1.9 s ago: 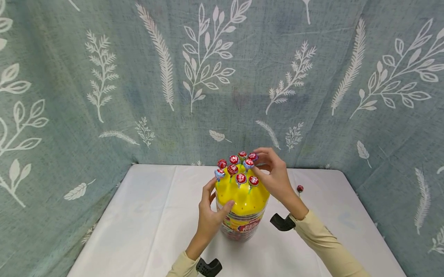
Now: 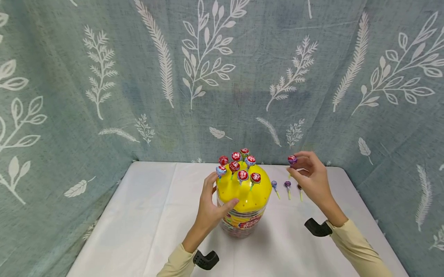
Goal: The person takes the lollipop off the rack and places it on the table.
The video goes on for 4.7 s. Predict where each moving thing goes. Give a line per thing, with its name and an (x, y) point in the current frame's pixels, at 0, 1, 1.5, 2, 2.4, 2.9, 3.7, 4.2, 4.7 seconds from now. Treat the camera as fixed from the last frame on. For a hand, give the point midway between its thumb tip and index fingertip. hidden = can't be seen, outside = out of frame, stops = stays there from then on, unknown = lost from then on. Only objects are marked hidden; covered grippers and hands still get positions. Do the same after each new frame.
purple lollipop: (292, 160) (307, 171) (310, 175) (311, 182) stops
right hand: (282, 162) (300, 174) (304, 178) (304, 185) (305, 188) (303, 178) (288, 168) (275, 172) (255, 179)

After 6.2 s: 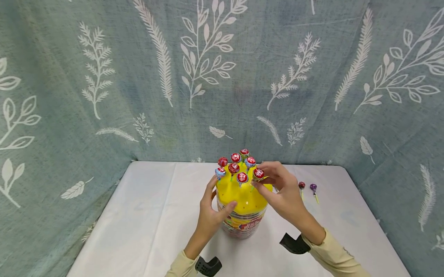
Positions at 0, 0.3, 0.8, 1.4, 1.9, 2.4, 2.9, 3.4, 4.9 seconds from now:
green lollipop: (259, 175) (267, 169) (277, 168) (292, 171) (308, 172) (319, 174) (325, 175) (326, 181) (324, 189)
right hand: (247, 177) (256, 172) (267, 172) (282, 175) (298, 176) (309, 178) (316, 177) (318, 183) (318, 181)

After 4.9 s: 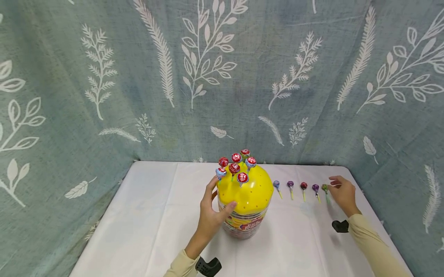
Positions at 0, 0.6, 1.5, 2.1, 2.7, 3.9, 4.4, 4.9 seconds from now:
blue lollipop with green stick: (251, 163) (251, 163) (251, 163) (251, 163) (249, 163) (269, 159) (278, 163) (285, 171)
right hand: (320, 181) (309, 171) (285, 166) (261, 165) (241, 165) (259, 161) (269, 165) (276, 173)

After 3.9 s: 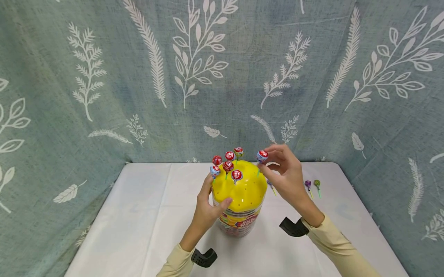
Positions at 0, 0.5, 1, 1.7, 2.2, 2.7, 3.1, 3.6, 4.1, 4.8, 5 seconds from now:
blue lollipop with green stick: (262, 156) (271, 160) (278, 167) (274, 184) (268, 198) (265, 203) (264, 206) stops
right hand: (253, 158) (262, 163) (270, 170) (266, 187) (259, 198) (257, 203) (256, 206) (261, 199) (268, 182) (253, 176) (246, 178)

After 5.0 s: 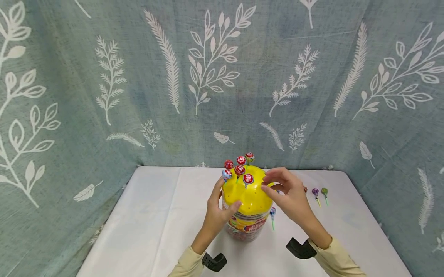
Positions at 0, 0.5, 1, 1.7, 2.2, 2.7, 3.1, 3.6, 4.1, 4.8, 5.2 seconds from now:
blue lollipop with yellow stick: (248, 179) (248, 180) (245, 179) (254, 172) (273, 168) (282, 172) (285, 178) (287, 188) (287, 195) (288, 204) (286, 209)
right hand: (256, 181) (242, 182) (237, 182) (246, 175) (264, 172) (272, 176) (275, 182) (277, 191) (278, 199) (279, 207) (277, 211)

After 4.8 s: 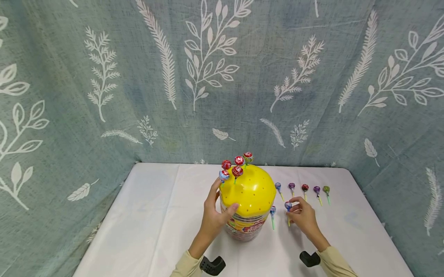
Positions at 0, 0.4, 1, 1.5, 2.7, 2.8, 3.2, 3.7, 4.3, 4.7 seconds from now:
right hand: (279, 207) (277, 210) (277, 211) (279, 203) (273, 176) (271, 173) (263, 165) (249, 158) (238, 158) (238, 157)

